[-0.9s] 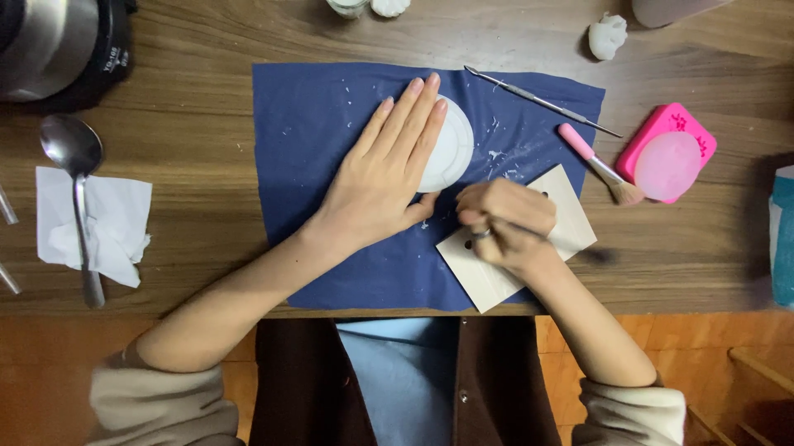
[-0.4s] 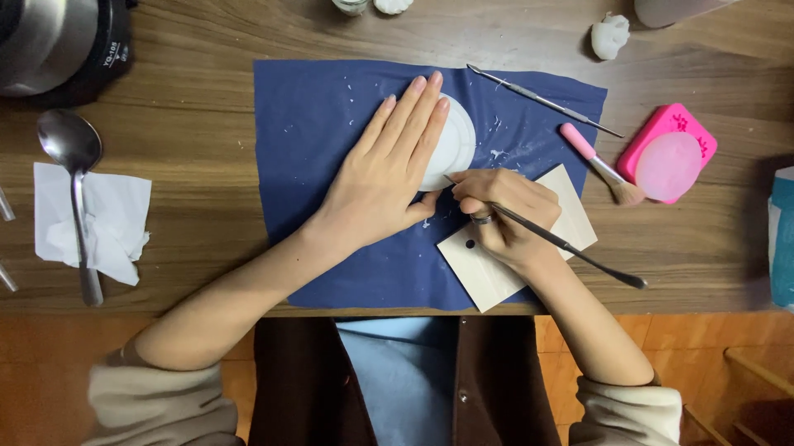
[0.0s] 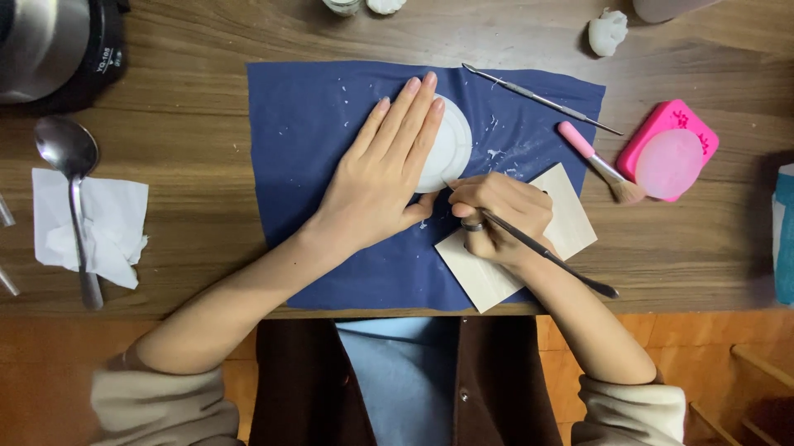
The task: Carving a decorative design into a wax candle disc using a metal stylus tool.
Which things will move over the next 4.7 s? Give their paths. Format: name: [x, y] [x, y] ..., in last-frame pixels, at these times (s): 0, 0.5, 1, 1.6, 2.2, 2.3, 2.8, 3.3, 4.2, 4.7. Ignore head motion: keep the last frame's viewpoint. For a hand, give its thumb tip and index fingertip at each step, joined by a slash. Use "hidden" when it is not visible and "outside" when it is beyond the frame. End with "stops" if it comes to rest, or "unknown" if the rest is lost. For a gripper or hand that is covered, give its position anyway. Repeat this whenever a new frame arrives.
dark metal carving stylus with spoon-shaped end: [533, 243] [551, 227] [538, 232] [590, 107] [556, 159] [553, 165] [553, 158] [569, 140] [540, 186] [561, 157]
left hand: [438, 180]/[442, 99] [438, 179]/[437, 96] [439, 183]/[437, 97] [428, 190]/[438, 102] [421, 195]/[433, 101] [421, 195]/[433, 101] [422, 192]/[435, 106] stops
right hand: [463, 203]/[456, 207] [472, 197]/[459, 198] [461, 202]/[454, 200] [520, 131]/[509, 156] [438, 175]/[448, 172] [436, 177]/[449, 174] [443, 170]/[453, 177] [459, 156]/[461, 162] [440, 171]/[452, 175] [449, 160]/[458, 161]

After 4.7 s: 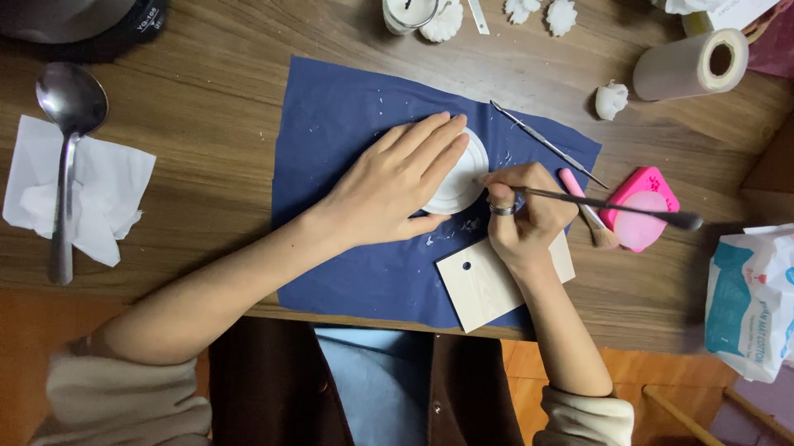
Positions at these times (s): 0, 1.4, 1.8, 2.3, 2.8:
dark metal carving stylus with spoon-shaped end: [587, 202] [519, 256] [576, 218] [480, 263] [578, 209]
right hand: [488, 187]/[486, 189] [466, 209]/[472, 210] [486, 188]/[481, 186] [453, 205]/[465, 209] [494, 191]/[479, 202]

